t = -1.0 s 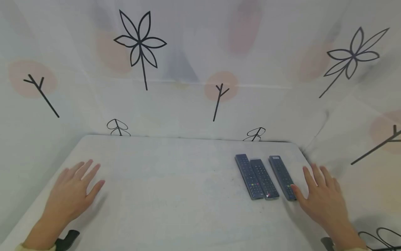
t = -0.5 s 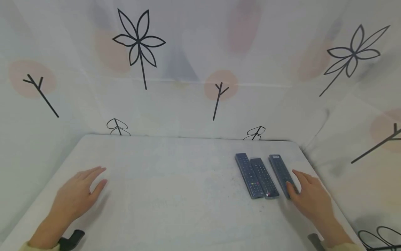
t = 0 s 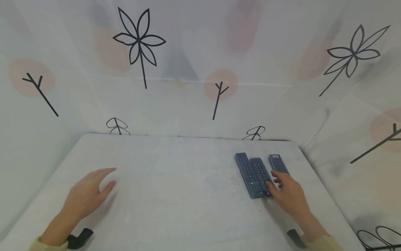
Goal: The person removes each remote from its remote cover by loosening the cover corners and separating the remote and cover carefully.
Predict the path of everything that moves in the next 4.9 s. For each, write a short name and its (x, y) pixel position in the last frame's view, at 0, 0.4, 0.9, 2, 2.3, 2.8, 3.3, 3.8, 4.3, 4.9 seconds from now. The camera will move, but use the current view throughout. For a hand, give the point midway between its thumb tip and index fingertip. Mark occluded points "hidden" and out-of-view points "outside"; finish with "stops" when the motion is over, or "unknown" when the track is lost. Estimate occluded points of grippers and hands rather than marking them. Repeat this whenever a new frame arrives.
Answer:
black remote control: (249, 175) (249, 175) (248, 175) (242, 171) (242, 170) (237, 171) (227, 177) (216, 188) (208, 196) (206, 197)
translucent silicone remote cover: (249, 175) (249, 175) (248, 175) (242, 171) (242, 170) (237, 171) (227, 177) (216, 188) (208, 196) (206, 197)
left hand: (119, 177) (123, 178) (131, 179) (145, 183) (153, 184) (162, 182) (167, 181) (179, 185) (184, 189) (186, 193)
right hand: (277, 179) (262, 183) (257, 184) (256, 180) (257, 178) (251, 178) (244, 184) (236, 194) (228, 199) (226, 201)

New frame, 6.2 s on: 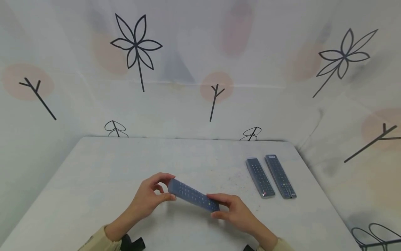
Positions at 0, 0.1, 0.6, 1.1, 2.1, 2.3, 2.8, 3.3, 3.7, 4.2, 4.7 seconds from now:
black remote control: (194, 195) (192, 195) (189, 193) (189, 192) (192, 192) (193, 190) (193, 187) stops
left hand: (181, 188) (181, 187) (180, 182) (182, 179) (192, 180) (196, 180) (198, 179) (198, 178) (197, 177) (197, 175) (197, 174)
right hand: (214, 205) (212, 205) (209, 207) (207, 208) (205, 186) (206, 179) (202, 178) (201, 176) stops

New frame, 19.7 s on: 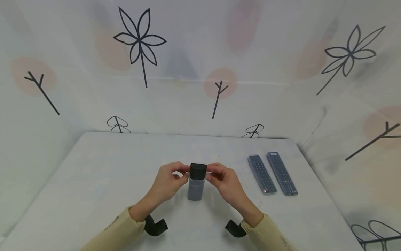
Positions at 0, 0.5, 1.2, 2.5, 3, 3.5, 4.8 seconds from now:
left hand: (195, 174) (195, 176) (195, 177) (194, 182) (194, 184) (194, 186) (194, 189)
right hand: (210, 175) (210, 177) (209, 180) (208, 184) (209, 186) (209, 188) (209, 190)

